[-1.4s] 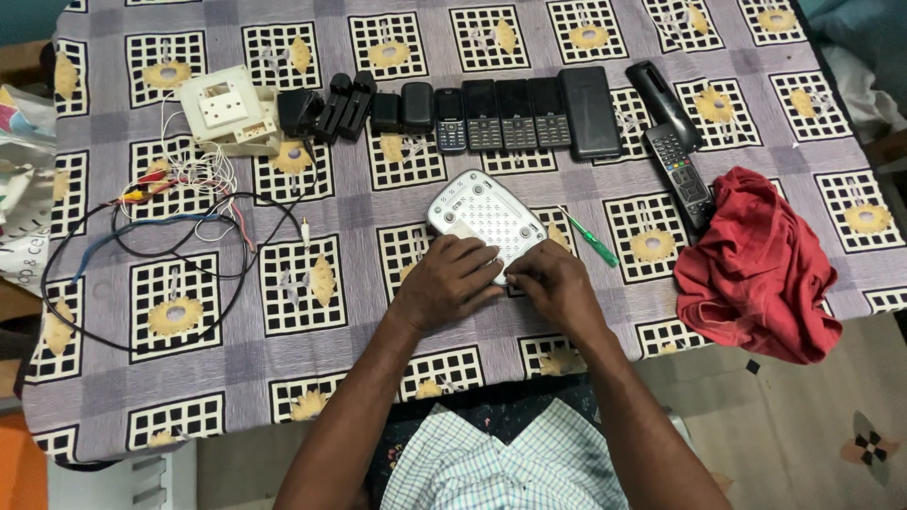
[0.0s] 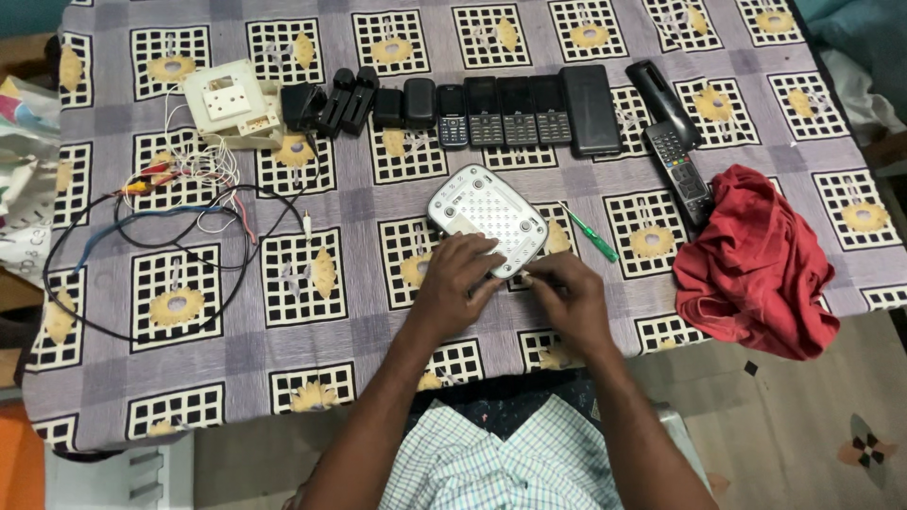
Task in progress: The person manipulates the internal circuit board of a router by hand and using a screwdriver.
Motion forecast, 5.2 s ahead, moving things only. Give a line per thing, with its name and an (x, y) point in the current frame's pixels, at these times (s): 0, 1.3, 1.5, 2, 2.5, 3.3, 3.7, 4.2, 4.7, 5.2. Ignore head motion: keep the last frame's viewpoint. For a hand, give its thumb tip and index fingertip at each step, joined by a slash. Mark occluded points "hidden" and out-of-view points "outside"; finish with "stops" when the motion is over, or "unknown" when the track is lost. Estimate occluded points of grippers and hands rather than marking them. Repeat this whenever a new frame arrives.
left hand: (502, 287)/(502, 258) (484, 294)/(499, 268) stops
right hand: (527, 283)/(526, 271) (522, 296)/(509, 262) (521, 299)/(509, 263) (518, 302)/(504, 266) (518, 300)/(505, 265) (518, 293)/(510, 262) stops

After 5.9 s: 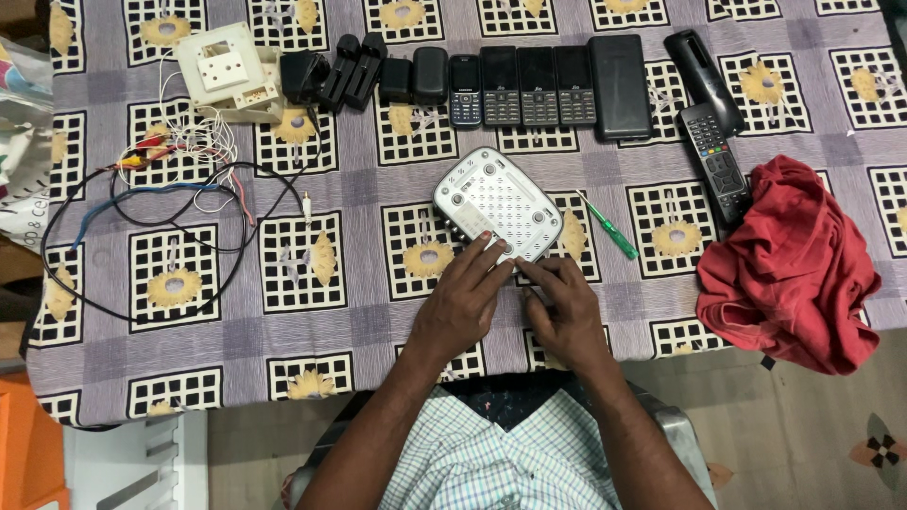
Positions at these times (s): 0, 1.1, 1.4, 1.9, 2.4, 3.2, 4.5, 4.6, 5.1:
green screwdriver: (608, 227) (608, 227) (608, 227) (608, 231) (651, 222) (530, 195) (516, 227) stops
left hand: (494, 292)/(511, 264) (490, 290)/(516, 260) (487, 289)/(513, 265) (486, 292)/(513, 266) (497, 290)/(507, 262) (519, 278)/(505, 260) (517, 279)/(501, 269) stops
right hand: (529, 295)/(520, 259) (546, 286)/(543, 260) (628, 261)/(628, 242) (628, 249)/(643, 232) (657, 245)/(664, 241) (539, 175)/(534, 143) (526, 220)/(531, 200) stops

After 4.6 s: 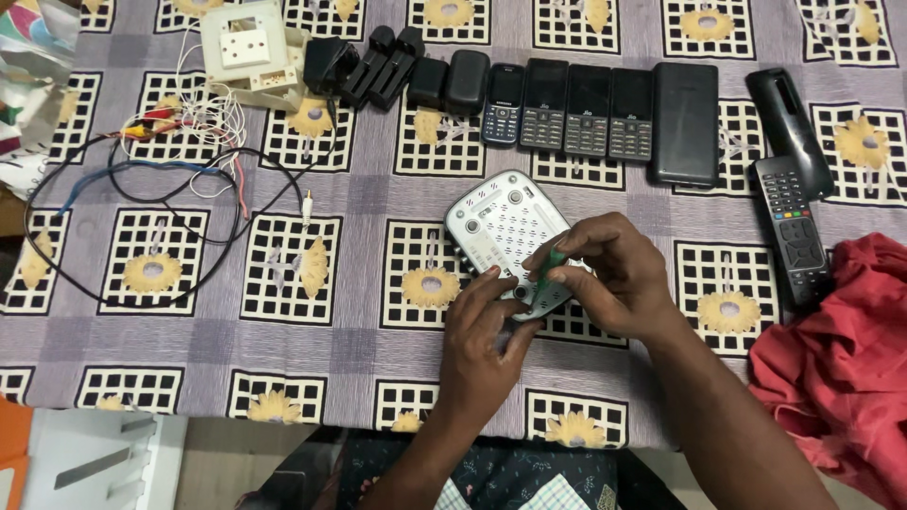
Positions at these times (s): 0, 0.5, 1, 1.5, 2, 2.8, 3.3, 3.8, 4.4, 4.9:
green screwdriver: (546, 276) (544, 276) (541, 278) (539, 282) (535, 293) (578, 319) (590, 347) (605, 344) (600, 334) (598, 334)
left hand: (535, 328)/(521, 312) (530, 328)/(517, 303) (530, 327)/(519, 311) (530, 326)/(519, 309) (522, 327)/(517, 308) (521, 326)/(530, 314) (524, 332)/(532, 320) (524, 332)/(529, 317) (517, 344)/(535, 319) (515, 340)/(531, 319)
right hand: (556, 270)/(568, 249) (555, 275)/(563, 250) (552, 275)/(560, 253) (548, 279)/(556, 257) (547, 295)/(551, 273) (602, 319)/(622, 315) (605, 361)/(640, 371) (628, 357)/(666, 374) (625, 345)/(660, 353) (623, 347)/(657, 355)

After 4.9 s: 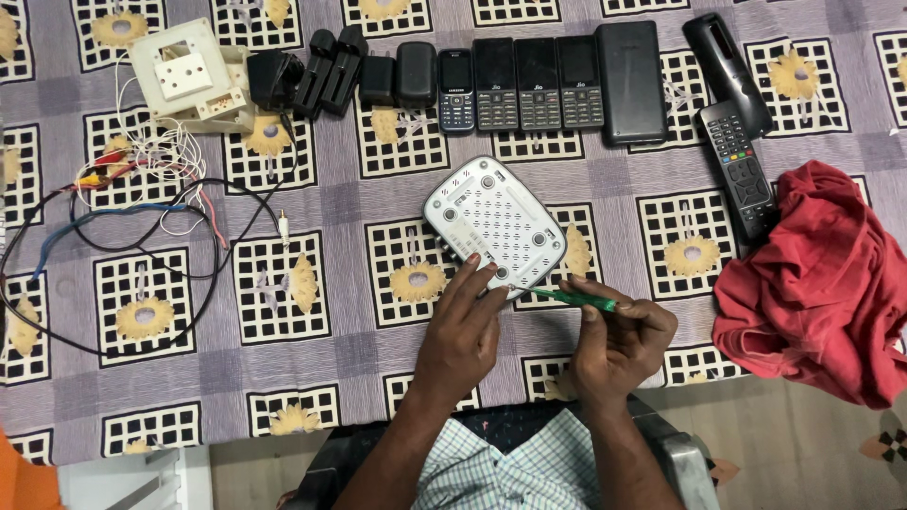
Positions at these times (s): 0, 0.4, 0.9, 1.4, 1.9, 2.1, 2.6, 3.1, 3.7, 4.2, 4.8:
green screwdriver: (567, 296) (562, 300) (561, 299) (549, 298) (540, 296) (542, 294) (548, 286) (549, 288) (553, 288) (553, 290) (541, 287)
right hand: (592, 303)/(622, 305) (584, 307)/(616, 310) (579, 304)/(610, 307) (559, 302)/(586, 299) (549, 300)/(566, 295) (545, 296)/(569, 289) (539, 290)/(571, 283) (552, 290)/(575, 284) (549, 288)/(579, 282) (545, 289)/(585, 286) (547, 288)/(571, 284)

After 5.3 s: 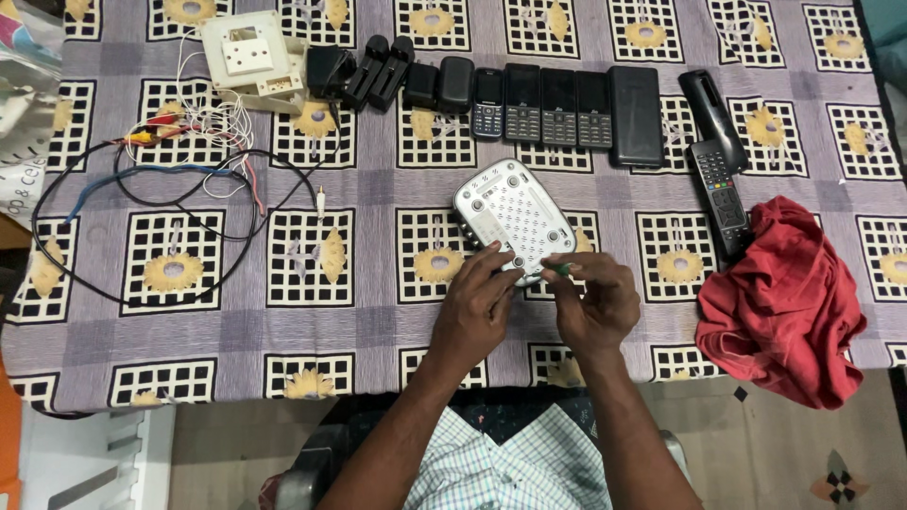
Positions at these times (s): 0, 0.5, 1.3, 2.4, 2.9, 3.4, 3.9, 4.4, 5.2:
white router: (514, 222) (514, 222) (514, 222) (510, 219) (502, 217) (501, 210) stops
green screwdriver: (557, 269) (560, 269) (546, 268) (615, 256) (580, 263) (551, 261) (550, 259) (546, 257) (532, 259)
left hand: (508, 293)/(520, 274) (510, 293)/(520, 272) (508, 293)/(520, 272) (514, 293)/(510, 279) (497, 282)/(490, 252) (497, 282)/(496, 262) stops
right hand: (549, 271)/(577, 265) (554, 271)/(583, 266) (547, 269)/(561, 267) (630, 255)/(665, 249) (587, 264)/(616, 250) (559, 261)/(584, 249) (559, 260)/(586, 251) (556, 258)/(581, 250) (546, 261)/(559, 249)

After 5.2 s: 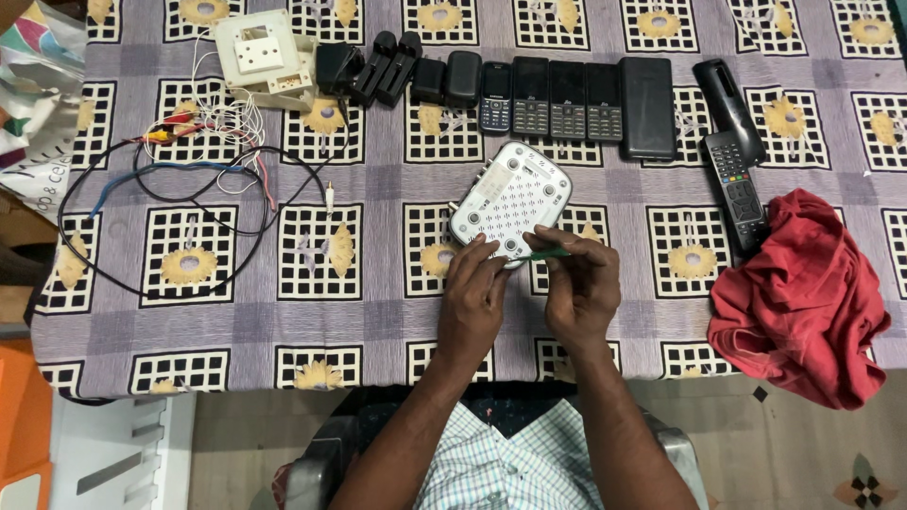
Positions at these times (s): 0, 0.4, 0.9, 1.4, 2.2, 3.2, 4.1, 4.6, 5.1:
green screwdriver: (540, 255) (540, 257) (538, 256) (530, 255) (523, 254) (523, 255) (521, 252) (612, 253) (586, 255)
left hand: (505, 278)/(506, 262) (507, 279)/(508, 261) (504, 277)/(508, 261) (505, 277)/(507, 261) (502, 278)/(506, 261) (502, 278)/(505, 260) (500, 281)/(503, 261) (467, 264)/(458, 239) (490, 272)/(490, 248)
right hand: (554, 257)/(566, 244) (552, 257)/(565, 246) (540, 257)/(560, 246) (538, 257)/(553, 245) (526, 255)/(539, 251) (514, 252)/(539, 251) (526, 251)/(539, 249) (619, 252)/(653, 246) (590, 255)/(620, 247)

